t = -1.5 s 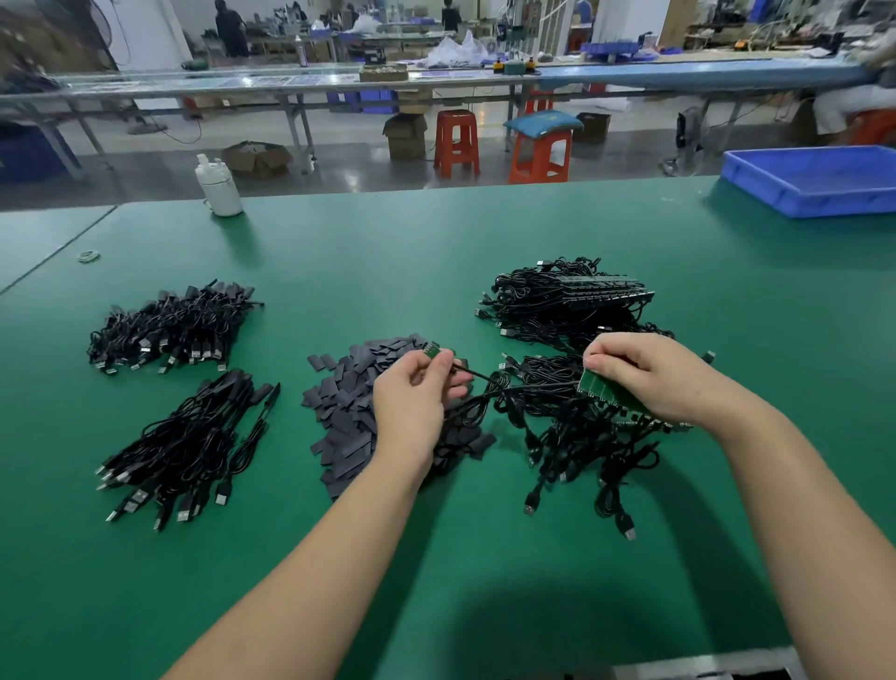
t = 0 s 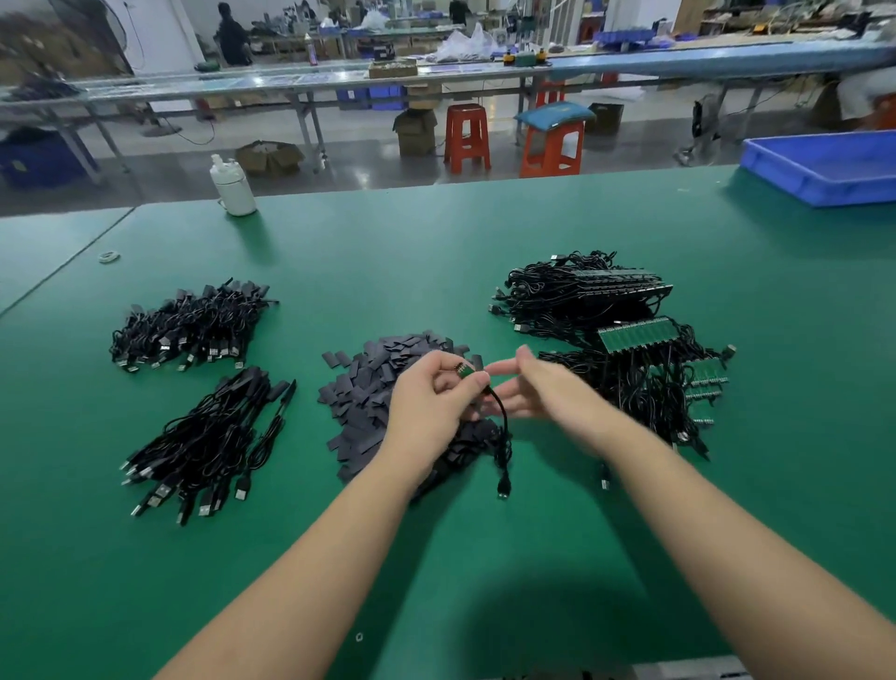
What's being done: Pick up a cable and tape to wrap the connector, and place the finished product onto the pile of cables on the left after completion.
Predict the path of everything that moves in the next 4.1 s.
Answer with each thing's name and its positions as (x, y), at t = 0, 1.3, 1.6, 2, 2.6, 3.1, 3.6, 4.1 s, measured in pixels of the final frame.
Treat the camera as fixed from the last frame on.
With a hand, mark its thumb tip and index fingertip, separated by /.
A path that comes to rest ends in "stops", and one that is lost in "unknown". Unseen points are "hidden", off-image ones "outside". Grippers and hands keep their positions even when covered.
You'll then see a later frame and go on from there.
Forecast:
black USB cable with small green board: (503, 440) (507, 508) (508, 509) (508, 512) (520, 512) (522, 513) (522, 515) (515, 524)
flat black wrap sleeve: hidden hidden (385, 452) (386, 433) (424, 454) (428, 455) (439, 464) (444, 463)
left hand: (481, 375)/(471, 375) (405, 481)/(398, 444) (394, 464)/(386, 443) (384, 436)/(391, 424) (425, 463)/(429, 445) (426, 462)/(431, 447) (430, 454)/(434, 483) (445, 454)/(447, 466)
right hand: (510, 351)/(482, 377) (457, 460)/(448, 476) (454, 462)/(446, 478) (454, 463)/(444, 479) (458, 456)/(453, 481) (461, 456)/(456, 482) (447, 459)/(448, 465) (446, 452)/(449, 462)

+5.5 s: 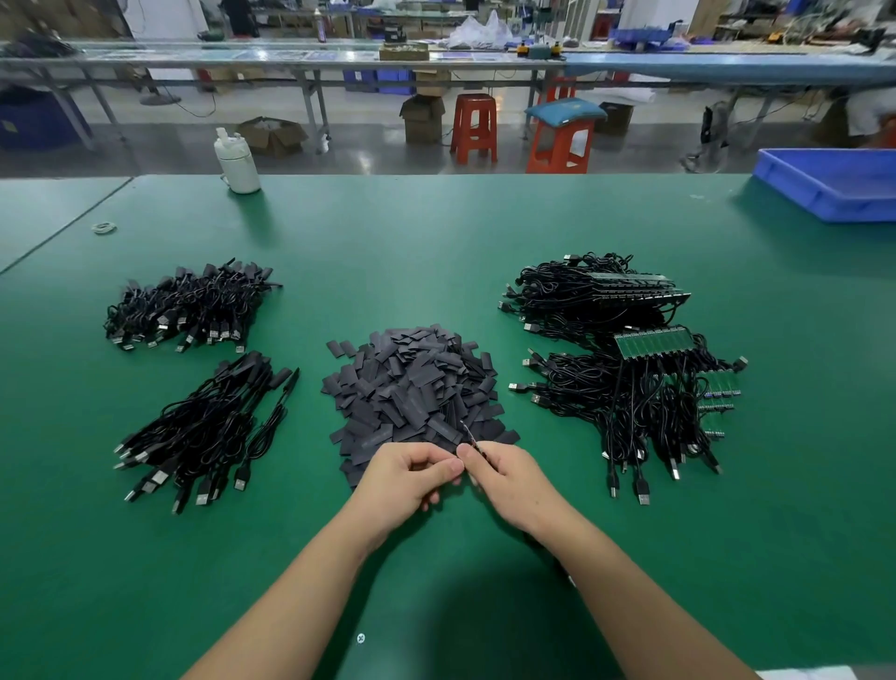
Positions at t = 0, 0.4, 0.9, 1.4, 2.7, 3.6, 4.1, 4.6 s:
black USB cable with small green board: (529, 533) (541, 518) (543, 510) (526, 428) (502, 463) (494, 471) (493, 469) (487, 476)
left hand: (462, 464)/(463, 471) (445, 465)/(448, 456) (434, 463)/(438, 453) (440, 461)/(441, 448) (438, 468)/(440, 451) (446, 478)/(447, 457) (448, 479)/(446, 456) (457, 484)/(460, 462)
right hand: (457, 445)/(480, 480) (479, 447)/(477, 480) (485, 452)/(474, 443) (508, 431)/(495, 416) (478, 468)/(472, 457) (476, 477)/(469, 467) (476, 471)/(469, 463) (464, 486)/(462, 471)

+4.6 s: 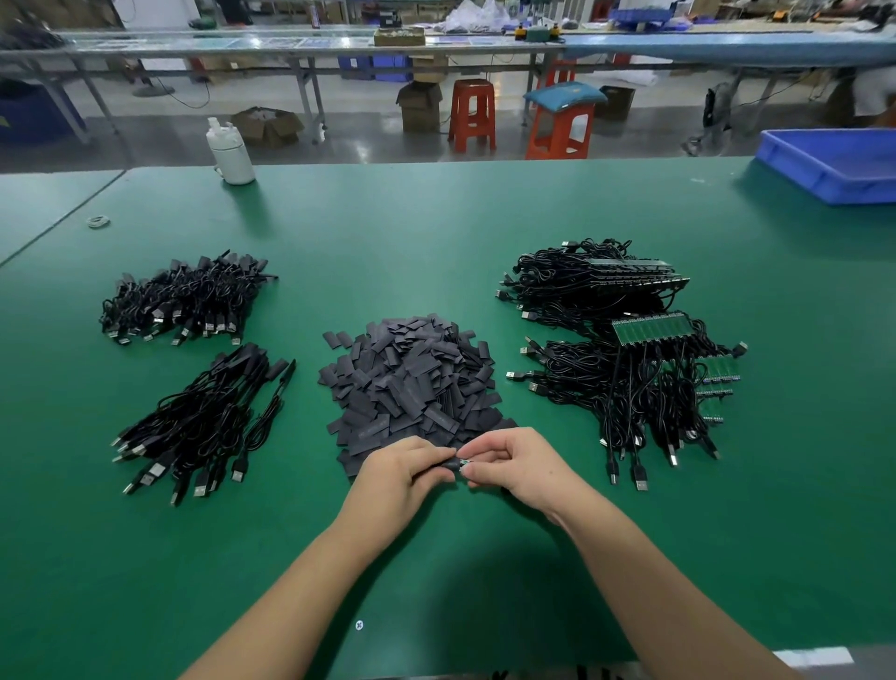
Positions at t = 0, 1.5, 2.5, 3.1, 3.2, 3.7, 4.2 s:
black USB cable with small green board: (483, 464) (478, 471) (488, 468) (478, 473) (478, 473) (479, 473) (461, 457)
flat black wrap sleeve: (449, 464) (460, 467) (465, 469) (458, 469) (458, 469) (458, 465) (483, 375)
left hand: (453, 472)/(456, 450) (460, 477)/(465, 457) (470, 477)/(477, 457) (459, 475)/(460, 454) (462, 475)/(462, 455) (459, 473)/(462, 428) (470, 457)/(475, 463)
right hand: (461, 474)/(458, 459) (466, 465)/(459, 478) (476, 466)/(465, 474) (473, 472)/(472, 492) (472, 472)/(471, 491) (472, 473)/(469, 489) (469, 392)/(457, 391)

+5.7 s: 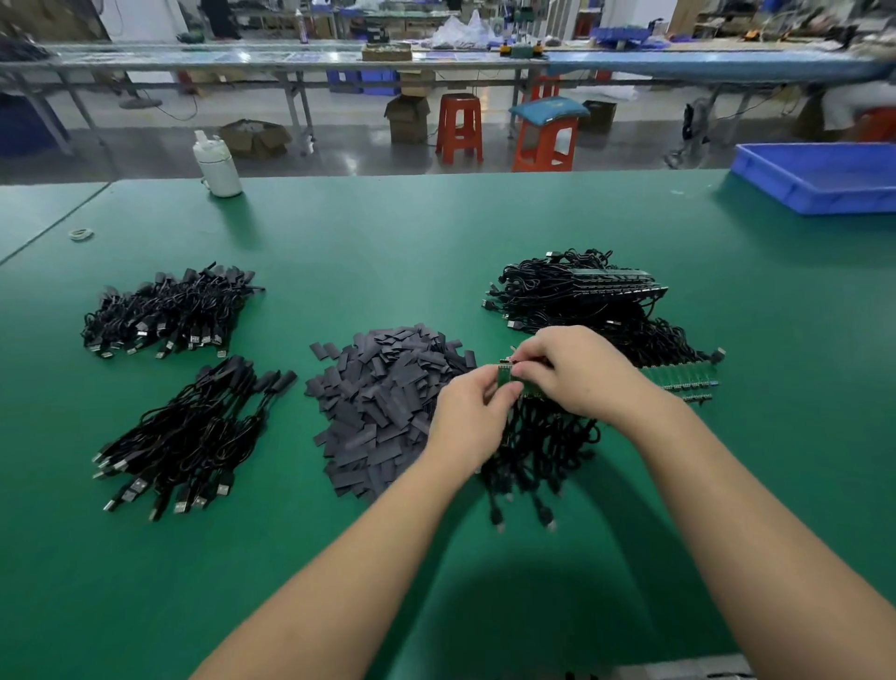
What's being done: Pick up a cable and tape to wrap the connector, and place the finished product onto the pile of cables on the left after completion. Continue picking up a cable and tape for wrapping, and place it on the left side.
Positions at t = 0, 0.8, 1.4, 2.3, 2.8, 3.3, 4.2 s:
black USB cable with small green board: (496, 456) (475, 450) (488, 479) (522, 510) (481, 487) (476, 495) (469, 487)
green circuit board strip with attached black cables: (546, 421) (613, 437) (600, 413) stops
left hand: (516, 385)/(514, 397) (461, 368)/(470, 367) (469, 397)/(464, 399) (440, 435)/(441, 437) (417, 441)/(427, 432) (386, 438)/(384, 424) (384, 472)/(402, 446)
right hand: (511, 365)/(508, 368) (575, 379)/(585, 393) (498, 376)/(474, 392) (442, 451)/(434, 444) (441, 451)/(428, 445) (439, 464)/(426, 465) (435, 466)/(419, 465)

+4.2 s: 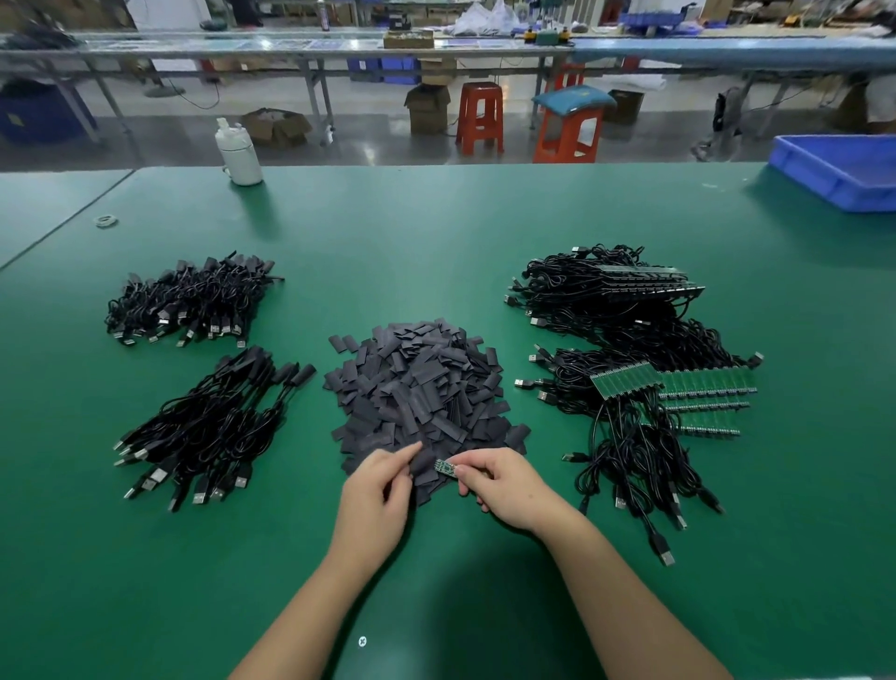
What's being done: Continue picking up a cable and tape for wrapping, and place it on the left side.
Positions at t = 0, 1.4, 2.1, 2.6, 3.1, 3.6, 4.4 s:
flat black wrap sleeve: (417, 461) (428, 474) (435, 482) (445, 485) (451, 478) (451, 475) (468, 475)
left hand: (403, 472)/(422, 446) (426, 487)/(428, 467) (428, 495)/(435, 473) (445, 495)/(449, 473) (450, 484)/(453, 467) (453, 482)/(460, 464) (472, 476)/(475, 453)
right hand: (455, 467)/(439, 466) (461, 465)/(442, 467) (458, 475)/(441, 482) (457, 480)/(435, 466) (462, 468)/(457, 487) (465, 468)/(459, 488) (484, 465)/(460, 475)

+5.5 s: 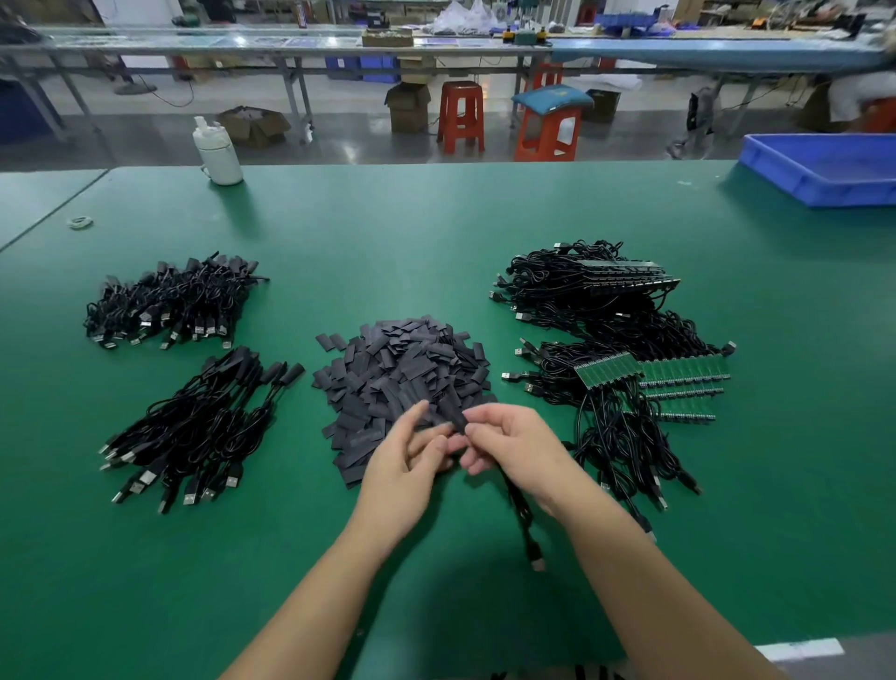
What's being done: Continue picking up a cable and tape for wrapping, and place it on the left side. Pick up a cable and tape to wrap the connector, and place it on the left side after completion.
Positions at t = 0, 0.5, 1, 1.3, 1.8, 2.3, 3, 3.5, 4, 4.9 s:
black USB cable with small green board: (515, 496) (458, 470) (260, 413) (263, 406) (254, 438) stops
black USB cable with small green board: hidden hidden hidden hidden hidden (535, 450) (536, 438) (534, 444) (490, 444) (488, 475)
green circuit board strip with attached black cables: (616, 409) (616, 409) (616, 409) (614, 413) (586, 415) (583, 417) (600, 415) (605, 390) stops
flat black wrap sleeve: (454, 414) (465, 367) (288, 372) stops
left hand: (440, 441)/(435, 406) (463, 452)/(464, 457) (261, 414)/(255, 420) (258, 407)/(247, 414) (364, 377)/(366, 370) (534, 386)/(526, 411) (514, 365)/(513, 395) (515, 372)/(511, 372) (430, 409)/(437, 419) (395, 469)/(397, 459)
right hand: (467, 431)/(451, 424) (458, 385)/(448, 381) (588, 389)/(568, 355) (617, 374)/(590, 349) (558, 359)/(559, 366) (539, 362)/(540, 369) (559, 348)/(560, 346) (546, 337)/(515, 356) (473, 427)/(468, 452) (465, 454)/(461, 475)

